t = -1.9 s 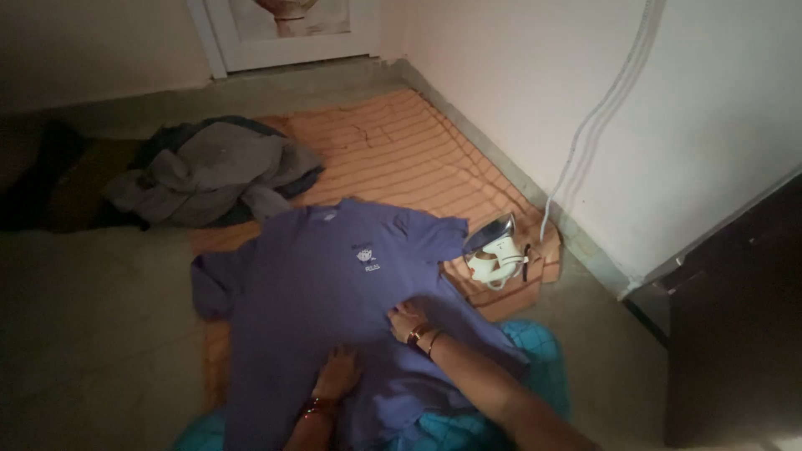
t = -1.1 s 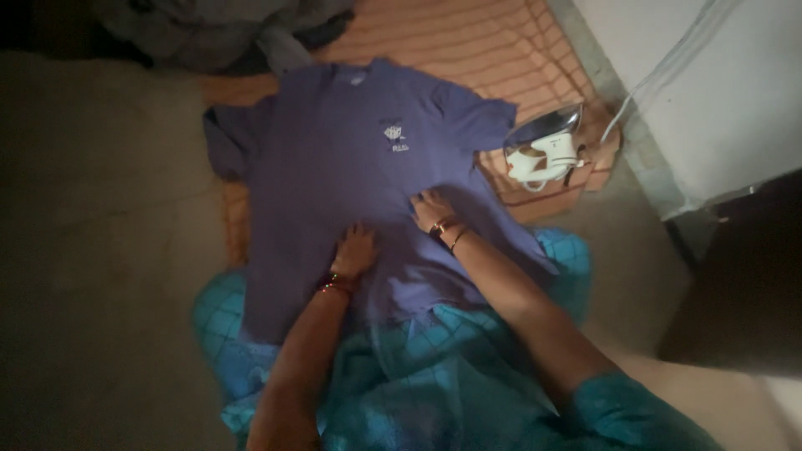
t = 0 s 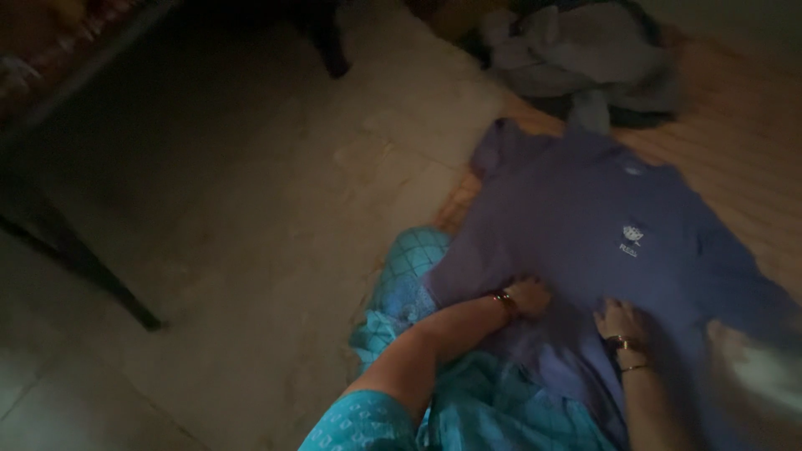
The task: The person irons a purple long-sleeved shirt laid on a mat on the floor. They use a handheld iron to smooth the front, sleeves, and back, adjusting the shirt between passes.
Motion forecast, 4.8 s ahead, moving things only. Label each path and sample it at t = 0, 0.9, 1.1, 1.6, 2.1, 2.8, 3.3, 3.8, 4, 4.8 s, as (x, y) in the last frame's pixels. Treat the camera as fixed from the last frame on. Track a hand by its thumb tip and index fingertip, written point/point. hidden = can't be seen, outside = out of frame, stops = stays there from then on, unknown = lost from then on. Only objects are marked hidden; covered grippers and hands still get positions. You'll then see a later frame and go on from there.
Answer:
white corded clothes iron: (758, 376) (758, 376) (758, 376) (758, 376) outside outside (630, 251) (635, 203) (640, 192) (637, 261)
left hand: (544, 309)/(546, 300) (545, 309)/(545, 304) (537, 318)/(541, 304) (540, 319)/(548, 298) (544, 311)/(555, 284) (535, 311)/(552, 288) (524, 285)/(523, 264) (530, 283)/(546, 263) (526, 285)/(546, 265) (530, 290)/(536, 267)
right hand: (590, 308)/(603, 291) (655, 303)/(659, 307) (702, 322)/(700, 326) (755, 336)/(753, 341) (770, 338)/(770, 346) (787, 316)/(796, 322) (602, 246)/(620, 256) (616, 202)/(633, 212) (622, 185)/(640, 195) (614, 254)/(639, 264)

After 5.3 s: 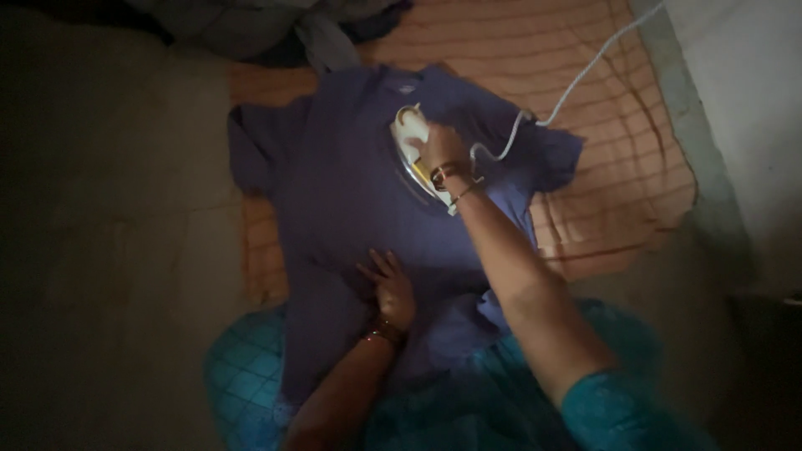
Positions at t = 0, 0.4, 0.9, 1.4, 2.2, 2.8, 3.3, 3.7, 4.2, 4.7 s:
white corded clothes iron: (421, 155) (422, 166) (453, 232) (444, 159) (371, 165) (386, 178) (390, 194) (392, 193) (389, 191) (318, 128)
left hand: (401, 283)/(393, 257) (398, 280)/(392, 257) (406, 286)/(393, 267) (401, 284)/(393, 261) (407, 282)/(399, 259) (358, 221)/(347, 222) (230, 135)/(226, 147) (202, 139)/(217, 137) (193, 139)/(223, 135) (188, 171)/(227, 173)
right hand: (406, 141)/(422, 134) (405, 149)/(423, 141) (435, 211)/(459, 207) (430, 140)/(451, 139) (351, 154)/(372, 144) (368, 169)/(385, 159) (369, 185)/(393, 177) (371, 184)/(396, 174) (371, 189)/(391, 172) (296, 114)/(315, 107)

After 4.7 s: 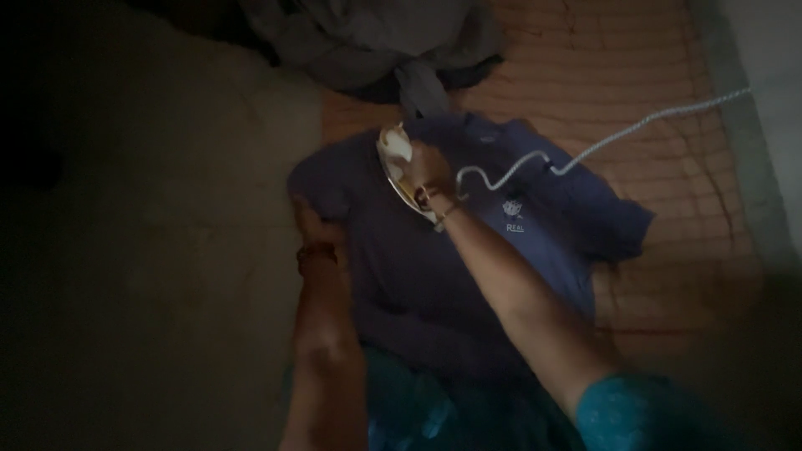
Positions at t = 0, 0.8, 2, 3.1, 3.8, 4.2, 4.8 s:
white corded clothes iron: (407, 172) (449, 224) (477, 211) (497, 226) (522, 170) (521, 149) (529, 248)
left hand: (291, 193)/(317, 198) (362, 187)/(344, 164) (397, 200)/(378, 174) (402, 205)/(380, 180) (462, 249)/(442, 220) stops
right hand: (389, 157)/(406, 152) (435, 206)/(454, 204) (468, 191)/(490, 193) (488, 205)/(506, 202) (518, 149)/(537, 153) (518, 125)/(537, 129) (525, 226)/(545, 233)

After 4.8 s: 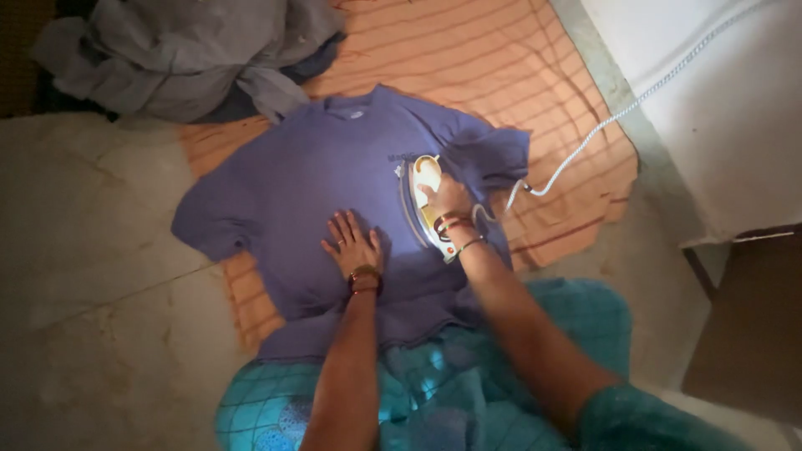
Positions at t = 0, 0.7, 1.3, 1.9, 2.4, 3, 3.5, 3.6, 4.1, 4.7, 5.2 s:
white corded clothes iron: (430, 204) (423, 133) (418, 188) (379, 139) (367, 129) (401, 202) (404, 238) (401, 230) (388, 216) (385, 196) (372, 167)
left hand: (372, 231)/(347, 211) (374, 235)/(349, 214) (368, 233)/(335, 217) (369, 232)/(337, 217) (367, 234)/(335, 221) (380, 261)/(347, 243) (380, 297)/(356, 285) (380, 297)/(355, 284) (362, 263)/(354, 254) (390, 277)/(343, 243) (391, 279)/(345, 245)
right hand: (418, 185)/(439, 185) (411, 110)/(430, 111) (403, 176)/(417, 167) (363, 123)/(382, 120) (349, 108)/(366, 103) (385, 188)/(398, 178) (394, 243)/(405, 224) (389, 232)/(402, 214) (377, 219)/(390, 204) (373, 196)/(388, 179) (356, 151)/(375, 146)

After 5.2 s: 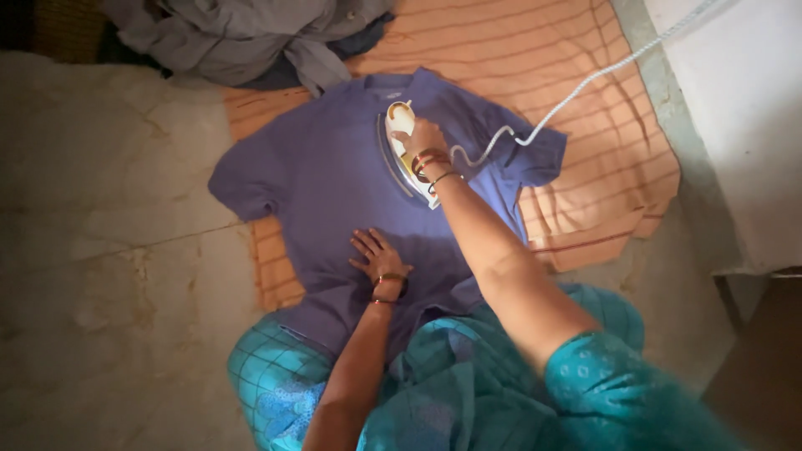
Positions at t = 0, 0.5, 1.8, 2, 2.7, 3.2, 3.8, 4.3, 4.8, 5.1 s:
white corded clothes iron: (406, 152) (436, 214) (442, 177) (450, 219) (446, 187) (454, 212) (446, 201) (434, 167) (425, 155) (423, 166)
left hand: (412, 268)/(369, 229) (416, 263)/(371, 225) (413, 263)/(368, 225) (414, 265)/(370, 227) (415, 266)/(368, 229) (413, 266)/(373, 230) (418, 254)/(380, 224) stops
right hand: (392, 133)/(411, 129) (420, 194)/(439, 189) (428, 160)/(444, 157) (431, 206)/(447, 196) (427, 168)/(446, 161) (444, 191)/(458, 186) (430, 190)/(440, 179) (415, 147)/(436, 146) (406, 146)/(430, 144) (406, 159)/(425, 152)

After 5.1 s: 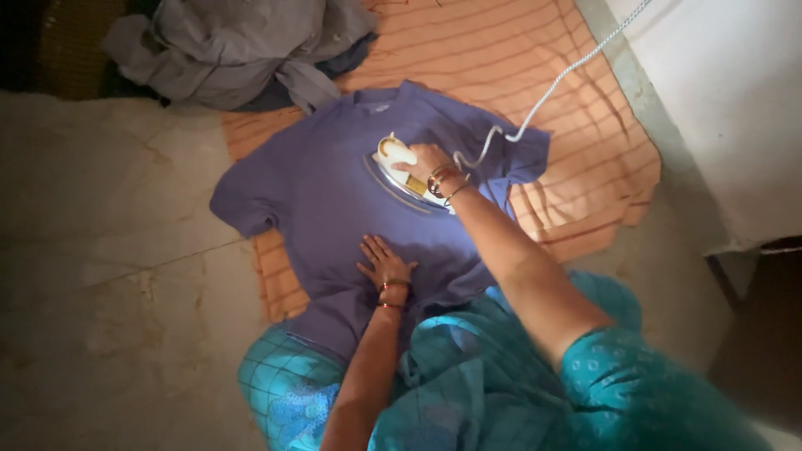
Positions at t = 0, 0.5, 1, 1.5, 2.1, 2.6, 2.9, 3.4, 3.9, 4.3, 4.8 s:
purple T-shirt: (382, 219) (382, 219) (382, 219) (382, 219) (382, 219) (382, 219) (376, 217) (372, 221) (352, 217) (341, 224) (355, 223)
white corded clothes iron: (406, 173) (464, 216) (570, 146) (604, 147) (599, 190) stops
left hand: (416, 261)/(373, 233) (407, 256)/(373, 231) (403, 261)/(367, 232) (404, 260)/(368, 233) (407, 265)/(374, 236) (404, 261)/(386, 235) (399, 240)/(390, 229) (386, 230)/(385, 224) (361, 219)/(361, 217) (298, 236)/(321, 214) (321, 214)/(310, 185)
right hand: (392, 166)/(410, 159) (443, 207)/(462, 198) (560, 136)/(573, 143) (594, 149)/(604, 148) (529, 179)/(556, 174) (488, 193)/(521, 178) (448, 203)/(462, 201) (471, 199)/(492, 203) (422, 194)/(425, 178) (420, 230)/(409, 201) (493, 179)/(499, 141)

